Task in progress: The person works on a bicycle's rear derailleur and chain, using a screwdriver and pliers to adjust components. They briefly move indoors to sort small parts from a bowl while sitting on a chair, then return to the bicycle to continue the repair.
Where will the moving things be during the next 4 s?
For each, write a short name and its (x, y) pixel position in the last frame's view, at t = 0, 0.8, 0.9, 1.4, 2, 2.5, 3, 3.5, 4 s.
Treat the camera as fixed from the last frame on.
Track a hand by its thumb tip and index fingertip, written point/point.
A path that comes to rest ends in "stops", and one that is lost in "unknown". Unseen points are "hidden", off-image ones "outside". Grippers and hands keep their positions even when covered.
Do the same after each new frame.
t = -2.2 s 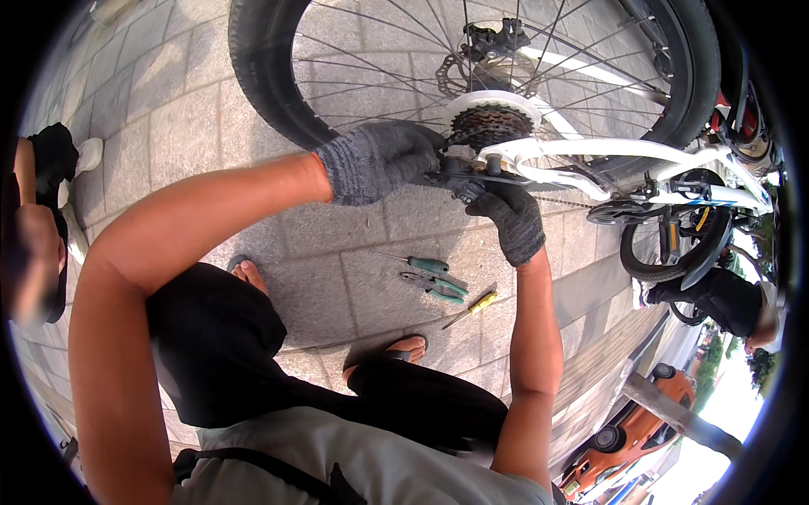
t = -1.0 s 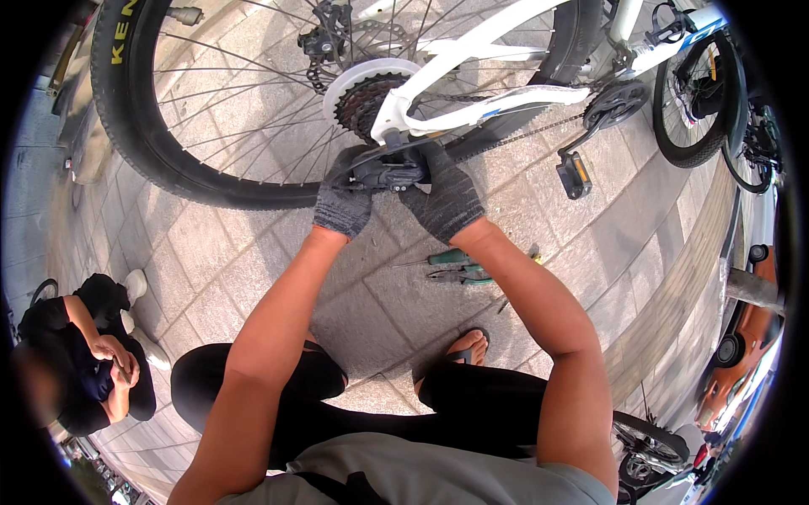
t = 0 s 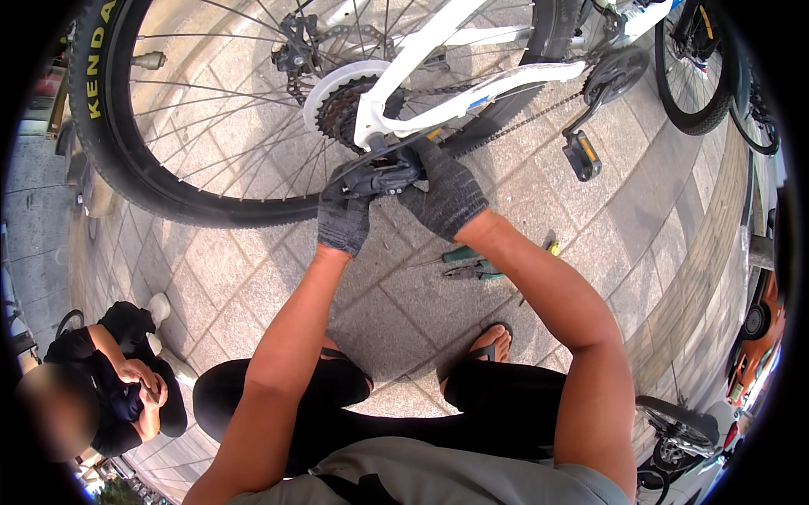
left hand: (374, 181)/(370, 168) (373, 176)/(374, 160) (372, 179)/(375, 162) (374, 183)/(379, 168) (376, 184)/(380, 173) (385, 180)/(387, 169) (379, 181)/(381, 172) stops

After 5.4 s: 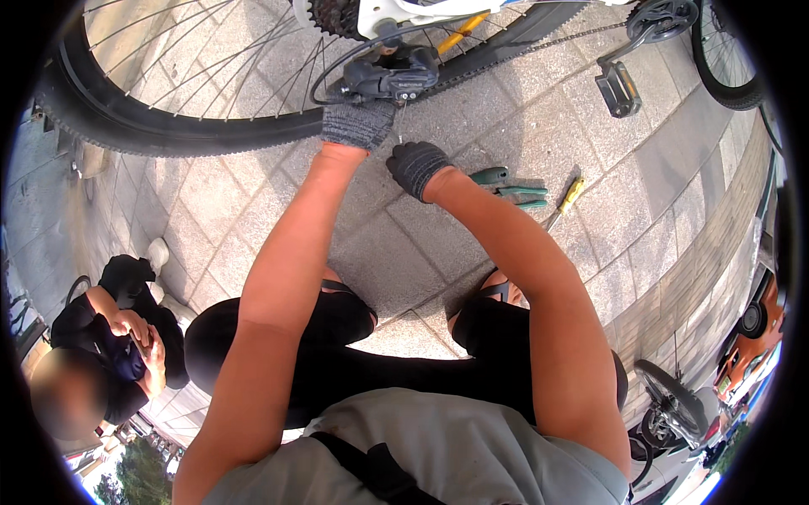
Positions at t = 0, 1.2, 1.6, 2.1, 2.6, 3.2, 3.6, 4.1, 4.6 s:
black rear derailleur: (389, 77) (407, 87) (413, 86) (406, 82) (406, 81) (407, 80) (407, 81) (408, 80) (418, 81)
left hand: (397, 96)/(391, 80) (398, 90)/(397, 81) (395, 85)/(401, 74) (391, 85)/(394, 67) (394, 84)/(394, 65) (392, 82)/(390, 61) (391, 84)/(394, 64) (394, 85)/(393, 65) (411, 81)/(403, 61)
right hand: (400, 174)/(398, 168) (424, 84)/(423, 69) (431, 83)/(428, 68) (427, 78)/(421, 62) (425, 75)/(421, 60) (421, 76)/(421, 56) (423, 77)/(417, 66) (422, 83)/(416, 71) (440, 47)/(440, 41)

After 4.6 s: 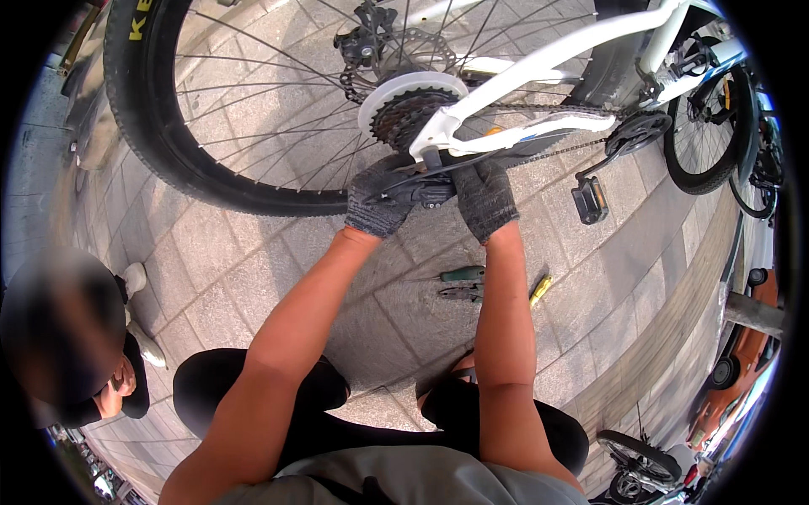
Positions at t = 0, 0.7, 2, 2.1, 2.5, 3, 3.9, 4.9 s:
black rear derailleur: (427, 188) (461, 194) (479, 199) (478, 201) (480, 196) (475, 201) stops
left hand: (421, 187)/(417, 167) (448, 191)/(435, 167) (441, 195)/(432, 167) (440, 195)/(432, 169) (441, 187)/(433, 162) (441, 199)/(436, 166) stops
right hand: (452, 162)/(451, 155) (483, 185)/(478, 172) (501, 183)/(498, 164) (503, 185)/(498, 165) (506, 193)/(498, 176) (492, 191)/(488, 170) (489, 192)/(470, 171) (502, 178)/(485, 162)

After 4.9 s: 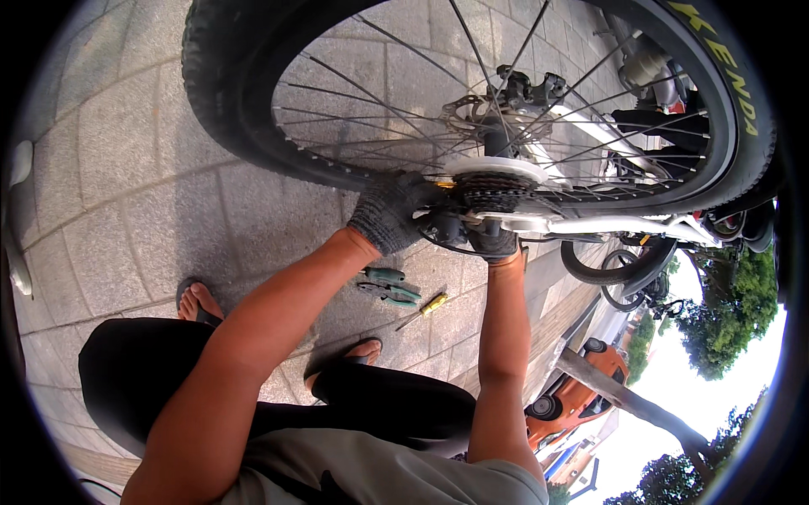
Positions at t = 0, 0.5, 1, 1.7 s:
right hand: (466, 213)/(470, 201) (465, 219)/(469, 201) (478, 229)/(472, 212) (476, 234)/(479, 209)

